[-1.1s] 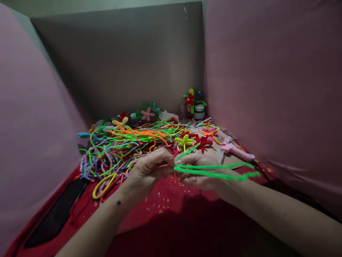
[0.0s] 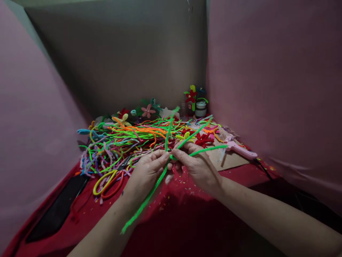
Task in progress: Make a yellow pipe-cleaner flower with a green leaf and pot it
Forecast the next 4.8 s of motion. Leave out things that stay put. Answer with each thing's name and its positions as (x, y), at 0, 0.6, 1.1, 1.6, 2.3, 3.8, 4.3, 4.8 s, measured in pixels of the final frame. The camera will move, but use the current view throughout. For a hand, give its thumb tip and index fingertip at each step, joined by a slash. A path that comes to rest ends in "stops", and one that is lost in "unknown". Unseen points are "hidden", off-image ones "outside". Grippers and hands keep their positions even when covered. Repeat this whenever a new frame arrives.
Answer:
left hand: (174, 155)/(172, 161) (173, 152)/(169, 151) (170, 155)/(169, 152) (166, 160)/(167, 160) (169, 169)/(172, 165) (170, 160)/(170, 164) (173, 160)/(171, 164) (171, 159)/(167, 163)
right hand: (171, 150)/(174, 155) (177, 150)/(180, 153) (180, 152)/(184, 156) (176, 155)/(180, 168) (173, 162)/(178, 166) (175, 162)/(173, 169) (176, 161)/(173, 166) (177, 159)/(177, 155)

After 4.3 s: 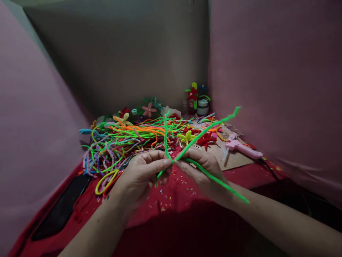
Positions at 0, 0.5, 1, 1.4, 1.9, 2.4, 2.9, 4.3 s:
green pipe-cleaner leaf strands: (174, 161) (172, 159) (174, 169) (174, 167) (172, 162) (175, 162) (178, 174) (178, 167)
left hand: (173, 161)/(172, 165) (172, 160)/(168, 164) (174, 169)/(172, 171) (171, 165)/(167, 171) (173, 163)/(171, 165) (169, 170)/(172, 161) (171, 176)/(182, 175) (177, 174)/(176, 180)
right hand: (177, 163)/(174, 167) (178, 161)/(178, 156) (181, 160)/(178, 174) (173, 175)/(174, 175) (174, 162)/(175, 170) (177, 163)/(180, 166) (180, 177)/(184, 175) (180, 174)/(172, 178)

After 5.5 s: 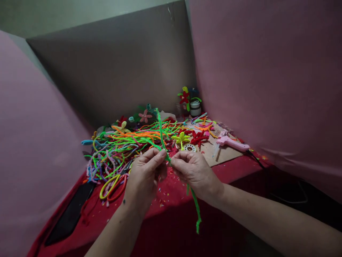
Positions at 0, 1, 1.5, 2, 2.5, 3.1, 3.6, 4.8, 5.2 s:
green pipe-cleaner leaf strands: (168, 159) (172, 157) (174, 158) (174, 159) (172, 163) (173, 166) (173, 162) (167, 158) (161, 149)
left hand: (167, 152)/(161, 163) (173, 160)/(171, 160) (176, 159)/(173, 159) (172, 160)/(174, 163) (172, 161)/(170, 168) (170, 156)/(169, 162) (167, 157)/(168, 156) (160, 145)/(160, 149) (158, 139)/(153, 149)
right hand: (171, 160)/(175, 169) (173, 156)/(175, 162) (174, 161)/(173, 164) (174, 161)/(180, 159) (172, 160)/(169, 167) (169, 160)/(166, 165) (167, 163)/(172, 172) (164, 158)/(163, 163) (162, 154)/(160, 159)

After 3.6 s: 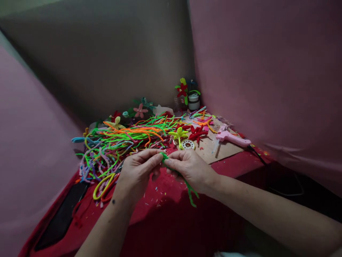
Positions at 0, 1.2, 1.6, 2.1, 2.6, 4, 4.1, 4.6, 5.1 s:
green pipe-cleaner leaf strands: (170, 161) (163, 156) (156, 146) (156, 146) (155, 145) (165, 146) stops
left hand: (163, 156)/(163, 155) (156, 142)/(156, 147) (153, 136)/(148, 146) (158, 142)/(154, 152) (149, 140)/(146, 141) (164, 150)/(166, 155) (164, 150)/(166, 155) (164, 149)/(165, 153) (164, 147)/(164, 150)
right hand: (163, 163)/(168, 173) (160, 156)/(159, 162) (158, 152)/(156, 157) (161, 153)/(159, 157) (164, 152)/(163, 154) (168, 148)/(169, 148) stops

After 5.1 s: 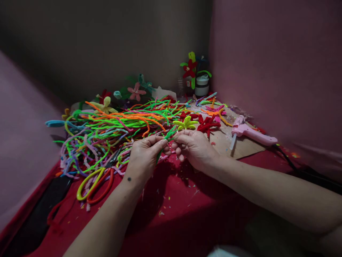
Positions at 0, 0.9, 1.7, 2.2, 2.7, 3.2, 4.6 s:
green pipe-cleaner leaf strands: (168, 137) (167, 134) (170, 149) (155, 133) (156, 140) (159, 143) (162, 133)
left hand: (170, 141)/(170, 145) (163, 140)/(165, 143) (169, 152)/(171, 153) (159, 134)/(156, 138) (158, 135)/(154, 139) (152, 136)/(152, 137) (172, 141)/(171, 143)
right hand: (174, 140)/(175, 140) (168, 141)/(170, 147) (173, 154)/(170, 163) (172, 142)/(173, 151) (171, 149)/(178, 158) (168, 154)/(174, 159) (183, 134)/(186, 137)

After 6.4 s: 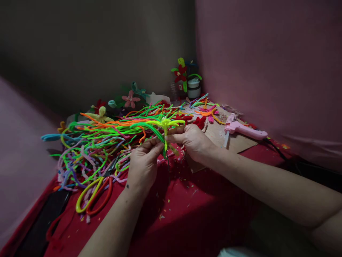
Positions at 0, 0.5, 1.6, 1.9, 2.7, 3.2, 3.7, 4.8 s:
green pipe-cleaner leaf strands: (155, 131) (155, 129) (159, 123) (159, 121) (185, 117) (180, 117) (175, 118) (175, 122)
yellow pipe-cleaner flower: (166, 124) (166, 123) (171, 120) (170, 121) (172, 119) (163, 119) (152, 117) (166, 119)
left hand: (167, 145)/(164, 142) (166, 144)/(164, 142) (164, 144)/(160, 143) (162, 145)/(163, 144) (168, 148)/(167, 146) (163, 146)/(161, 152) (161, 147)/(158, 154) (165, 146)/(164, 150)
right hand: (163, 137)/(165, 137) (160, 140)/(159, 141) (165, 142)/(169, 139) (164, 141)/(167, 137) (167, 139)/(170, 145) (164, 145)/(165, 150) (167, 141)/(164, 139) (164, 142)/(163, 139)

